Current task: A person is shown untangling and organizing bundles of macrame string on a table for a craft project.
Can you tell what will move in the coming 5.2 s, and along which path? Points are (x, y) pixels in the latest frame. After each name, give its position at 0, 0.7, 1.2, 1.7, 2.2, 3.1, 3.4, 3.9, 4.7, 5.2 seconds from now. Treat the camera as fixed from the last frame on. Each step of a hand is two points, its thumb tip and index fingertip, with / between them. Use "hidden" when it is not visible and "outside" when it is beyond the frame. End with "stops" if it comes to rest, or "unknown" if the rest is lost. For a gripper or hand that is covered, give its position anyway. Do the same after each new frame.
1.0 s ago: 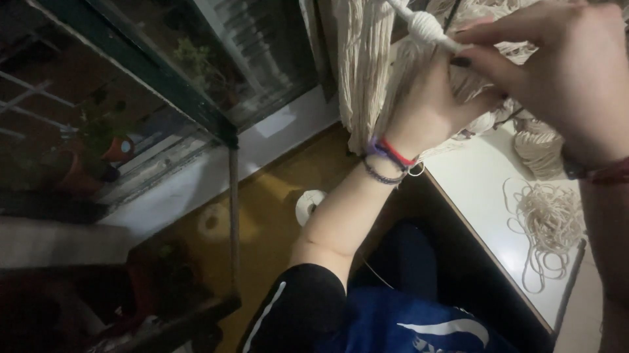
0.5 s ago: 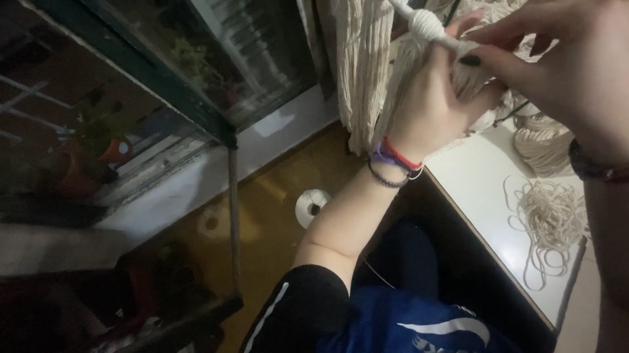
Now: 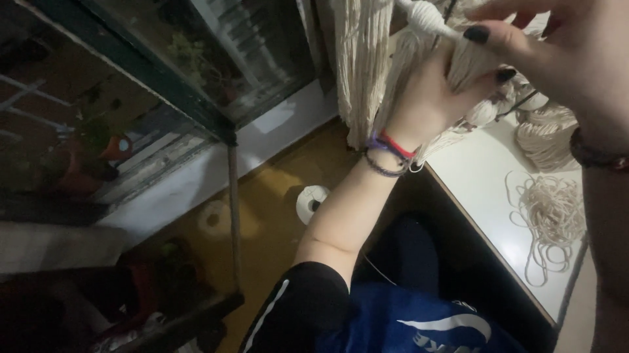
bundle of long cream macrame strings: (470, 67) (434, 112) (467, 67) (445, 69) (412, 107) stops
short piece of cream string: hidden hidden hidden hidden hidden outside outside (510, 230) (452, 166) (447, 159)
left hand: (503, 79)/(494, 55) (420, 163)/(408, 173) (494, 74)/(491, 30) (460, 103)/(448, 84) (619, 292)/outside outside (610, 264)/outside (484, 226)/(497, 222) (384, 168)/(394, 163) (393, 176)/(398, 175)
right hand: (468, 28)/(479, 22) (456, 36)/(462, 37) outside/(493, 4) (467, 89)/(513, 48) outside outside outside (505, 234)/(510, 226) (507, 169)/(504, 167) (484, 104)/(483, 106)

